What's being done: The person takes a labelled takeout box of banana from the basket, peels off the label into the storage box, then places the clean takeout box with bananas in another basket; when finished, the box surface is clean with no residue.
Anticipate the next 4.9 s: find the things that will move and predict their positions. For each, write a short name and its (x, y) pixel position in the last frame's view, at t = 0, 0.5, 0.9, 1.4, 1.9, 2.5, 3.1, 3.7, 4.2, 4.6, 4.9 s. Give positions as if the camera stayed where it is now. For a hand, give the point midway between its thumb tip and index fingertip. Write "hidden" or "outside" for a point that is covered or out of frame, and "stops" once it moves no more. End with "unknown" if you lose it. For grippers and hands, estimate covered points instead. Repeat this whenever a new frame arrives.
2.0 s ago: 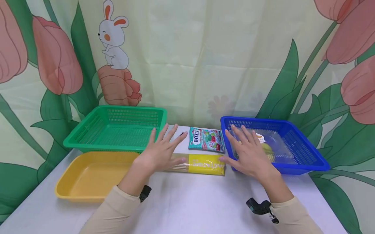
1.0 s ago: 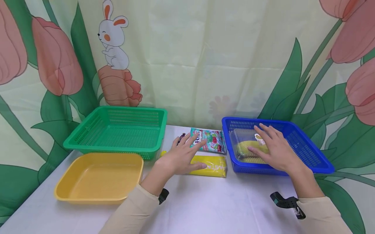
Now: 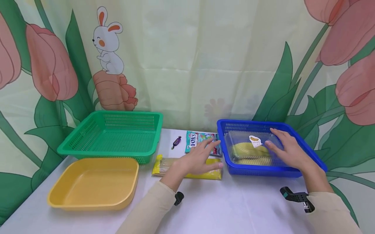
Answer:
clear plastic takeout box of bananas: (254, 149) (254, 149) (254, 149) (254, 149) (255, 147) (256, 146) (261, 144) (265, 140) (263, 135) (253, 135) (246, 137)
white banana label sticker: (255, 141) (255, 141) (255, 141) (255, 141) (254, 140) (254, 138) (257, 137) (264, 131) (263, 124) (253, 123) (246, 125)
right hand: (272, 136) (275, 137) (276, 136) (276, 138) (275, 138) (279, 137) (286, 135) (296, 129) (297, 125) (287, 124) (279, 127)

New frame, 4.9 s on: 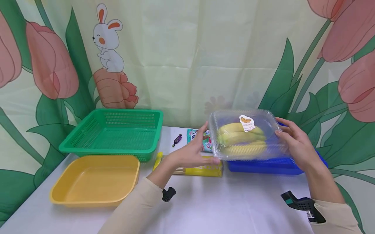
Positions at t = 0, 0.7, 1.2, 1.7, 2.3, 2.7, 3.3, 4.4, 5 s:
clear plastic takeout box of bananas: (246, 135) (226, 139) (213, 146) (203, 158) (193, 175) (190, 185) (186, 191) (185, 187) (185, 187)
white banana label sticker: (247, 123) (227, 127) (215, 133) (205, 146) (195, 162) (191, 172) (188, 178) stops
left hand: (216, 139) (198, 139) (185, 146) (173, 155) (163, 169) (160, 179) (158, 186) (159, 184) (166, 177)
right hand: (280, 124) (260, 128) (247, 139) (241, 162) (233, 178) (231, 188) (227, 193) (210, 186) (209, 188)

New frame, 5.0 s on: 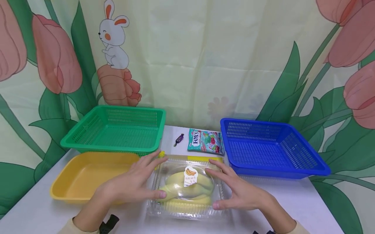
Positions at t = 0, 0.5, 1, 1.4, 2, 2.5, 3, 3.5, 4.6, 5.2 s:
left hand: (169, 176) (187, 178) (192, 183) (195, 186) (193, 184) (193, 184) (194, 184) (194, 182) stops

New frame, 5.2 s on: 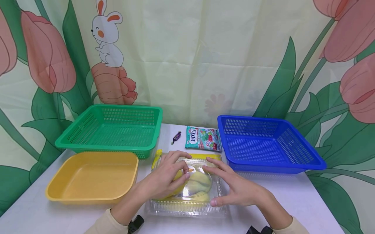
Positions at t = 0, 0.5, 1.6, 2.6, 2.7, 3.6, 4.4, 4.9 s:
white banana label sticker: (191, 170) (190, 169) (176, 154) (120, 154) (116, 155) (101, 163) (100, 168) (102, 172)
left hand: (190, 178) (190, 177) (173, 162) (119, 162) (114, 163) (99, 170) (98, 174) (101, 179)

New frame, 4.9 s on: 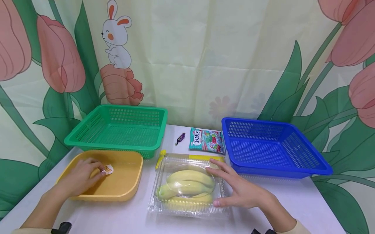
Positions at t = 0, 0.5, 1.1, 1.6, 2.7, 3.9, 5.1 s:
left hand: (106, 176) (106, 179) (106, 179) (104, 176) (108, 166) (140, 170) (164, 183)

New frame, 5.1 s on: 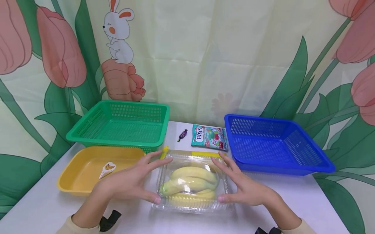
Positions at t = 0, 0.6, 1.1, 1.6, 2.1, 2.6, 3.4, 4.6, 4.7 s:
clear plastic takeout box of bananas: (192, 182) (192, 182) (194, 182) (193, 181) (194, 171) (186, 155) (162, 131) (128, 115) (127, 116)
left hand: (168, 180) (174, 183) (176, 183) (177, 183) (175, 178) (165, 162) (140, 137) (107, 117) (106, 117)
right hand: (219, 180) (224, 183) (224, 188) (223, 188) (224, 182) (216, 167) (193, 143) (153, 119) (153, 118)

